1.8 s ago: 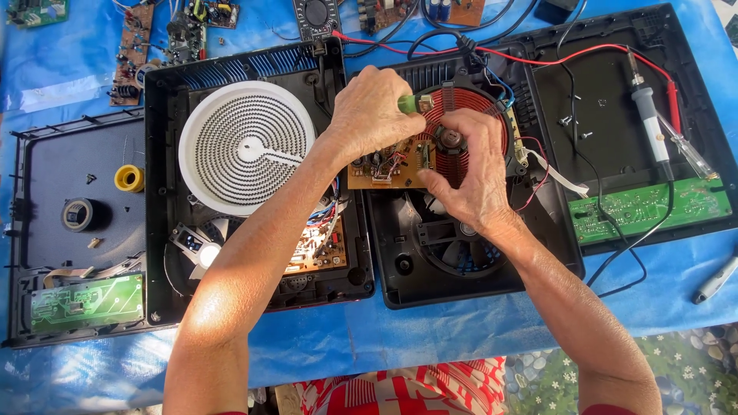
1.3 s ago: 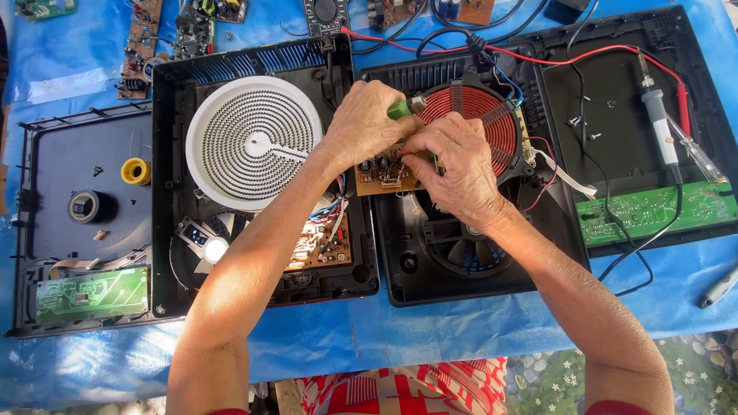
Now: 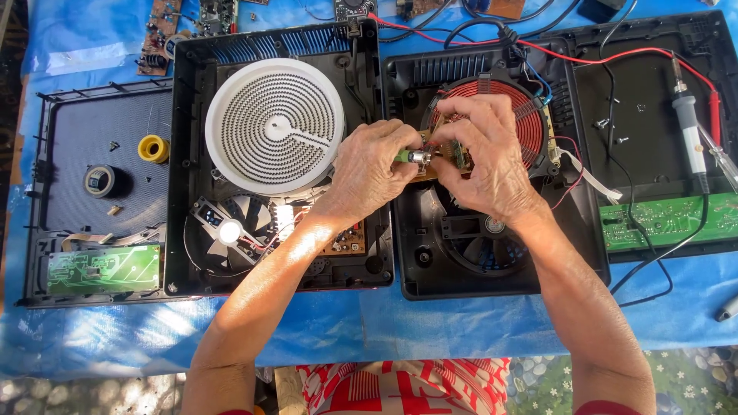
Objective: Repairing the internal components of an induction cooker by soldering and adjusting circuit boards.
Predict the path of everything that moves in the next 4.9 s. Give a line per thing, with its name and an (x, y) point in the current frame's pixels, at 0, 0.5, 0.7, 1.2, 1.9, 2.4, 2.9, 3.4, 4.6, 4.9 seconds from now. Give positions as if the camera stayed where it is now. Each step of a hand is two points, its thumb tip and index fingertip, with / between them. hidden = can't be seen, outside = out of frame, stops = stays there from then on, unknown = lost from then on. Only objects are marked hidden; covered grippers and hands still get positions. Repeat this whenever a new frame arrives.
green lighter: (411, 156) (411, 164) (413, 165) (409, 163) (410, 166) (412, 169) (400, 167) (416, 166) (420, 164) (412, 159)
left hand: (417, 158)/(411, 158) (420, 152)/(412, 158) (417, 153)/(413, 156) (415, 151)/(411, 155) (424, 158)/(416, 157) (427, 156)/(420, 162) (418, 157)/(413, 160) (431, 158)/(424, 161) (428, 144)/(434, 156) (429, 145)/(437, 153)
right hand: (428, 155)/(431, 140) (431, 155)/(442, 126) (437, 161)/(446, 125) (456, 180)/(439, 123) (430, 156)/(435, 141) (436, 149)/(436, 148) (459, 134)/(451, 132) (442, 154)/(439, 143) (433, 155)/(441, 145) (432, 157)/(435, 141)

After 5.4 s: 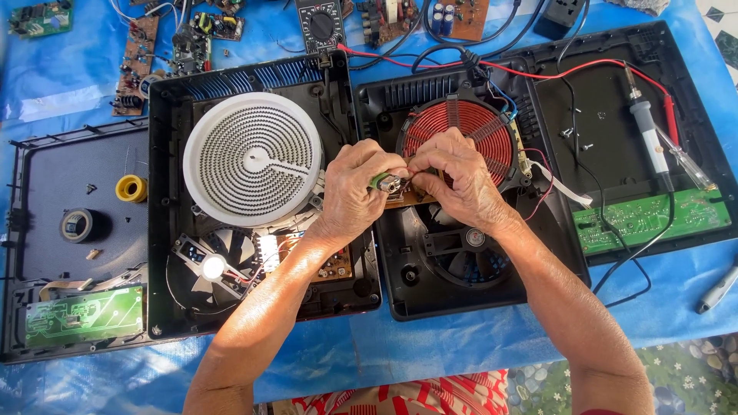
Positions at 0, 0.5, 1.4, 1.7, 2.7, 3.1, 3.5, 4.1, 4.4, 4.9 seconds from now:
green lighter: (384, 182) (395, 193) (385, 192) (368, 183) (373, 182) (348, 175) (345, 177) (358, 177) (340, 194) (345, 221)
small brown circuit board with red wire: (406, 183) (409, 188) (411, 187) (409, 186) (409, 185) (405, 189) (400, 192) (395, 206) (393, 216) (415, 219)
left hand: (403, 165)/(408, 172) (409, 167)/(409, 178) (404, 171)/(406, 180) (391, 162)/(399, 164) (403, 165)/(409, 167) (395, 160)/(399, 163) (392, 161)/(394, 162) (391, 171)/(404, 166) (385, 191)/(399, 164) (383, 208)/(397, 172)
right hand: (402, 188)/(408, 151) (410, 193)/(422, 188) (417, 168)/(418, 162) (433, 160)/(431, 158) (458, 131)/(453, 129) (461, 137)/(448, 133) (436, 168)/(423, 168) (446, 148)/(442, 143) (421, 179)/(416, 168) (394, 180)/(387, 174)

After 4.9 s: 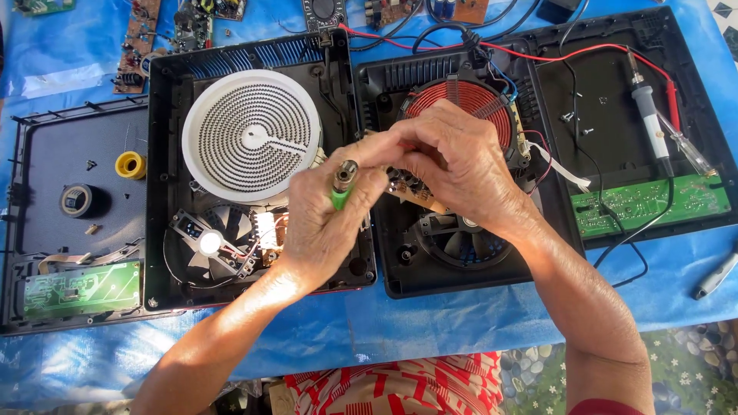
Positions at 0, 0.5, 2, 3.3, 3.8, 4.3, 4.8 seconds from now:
green lighter: (343, 184) (328, 145) (355, 162) (324, 190) (322, 196) (329, 198) (328, 198)
small brown circuit board with red wire: (413, 187) (396, 176) (394, 174) (378, 170) (379, 171) (376, 169) (388, 166)
left hand: (381, 170)/(396, 138) (351, 139)/(358, 118) (368, 158)/(374, 163) (360, 203)/(344, 150) (359, 210)/(343, 154) (361, 211)/(342, 150) (364, 219)/(344, 145)
right hand: (393, 151)/(386, 142) (390, 138)/(389, 136) (383, 188)/(373, 140) (384, 183)/(369, 164) (386, 178)/(371, 164) (387, 155)/(383, 156) (407, 192)/(386, 131)

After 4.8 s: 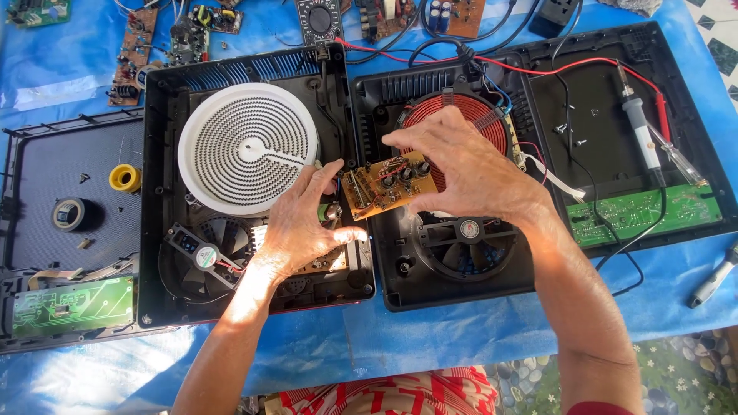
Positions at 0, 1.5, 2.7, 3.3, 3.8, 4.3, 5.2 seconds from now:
green lighter: (327, 212) (326, 225) (321, 225) (318, 225) (320, 224) (317, 217) (315, 218)
small brown circuit board with red wire: (390, 184) (370, 63) stops
left hand: (364, 233)/(343, 159) (356, 217)/(335, 175) (349, 210)/(337, 183) (343, 203)/(333, 182) (349, 206)/(338, 180) (344, 207)/(322, 174) (342, 208)/(330, 175)
right hand: (407, 207)/(386, 146) (376, 99)/(355, 27) outside (728, 108)/(719, 105) outside (535, 207)/(543, 163) (465, 196)/(470, 203)

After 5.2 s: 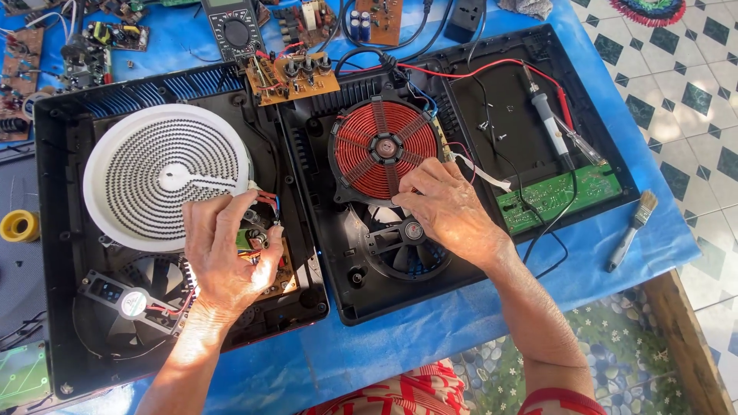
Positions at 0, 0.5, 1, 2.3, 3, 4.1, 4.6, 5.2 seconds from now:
green lighter: (249, 240) (250, 234) (301, 190) (344, 156) (348, 160) (352, 165) (228, 222) (143, 365)
left hand: (278, 225)/(259, 192) (276, 220)/(259, 192) (321, 187)/(316, 159) (339, 166)/(335, 141) (330, 169)/(339, 148) (323, 169)/(336, 163) (242, 223)/(248, 205) (159, 334)/(149, 334)
right hand: (401, 198)/(406, 204) (472, 157)/(464, 147) (444, 184)/(453, 166) (447, 178)/(457, 167) (451, 176)/(457, 166) (455, 177)/(459, 168) (463, 190)/(465, 171) (281, 275)/(275, 278)

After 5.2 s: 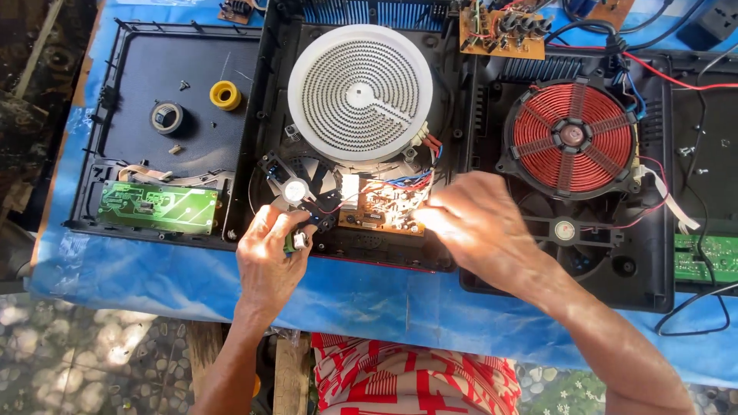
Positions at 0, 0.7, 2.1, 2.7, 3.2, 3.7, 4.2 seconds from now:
green lighter: (295, 241) (300, 239) (312, 263) (318, 264) (323, 263) (319, 264) (313, 261)
left hand: (312, 222)/(307, 218) (310, 216)/(307, 217) (325, 234)/(328, 229) (326, 237)/(326, 229) (329, 236)/(328, 232) (328, 237)/(327, 230) (324, 235)/(325, 227)
right hand: (431, 215)/(426, 215) (403, 220)/(401, 222) (375, 195)/(384, 190) (379, 191)/(378, 181) (377, 192)/(381, 180) (381, 189)/(383, 193) (409, 204)/(399, 205)

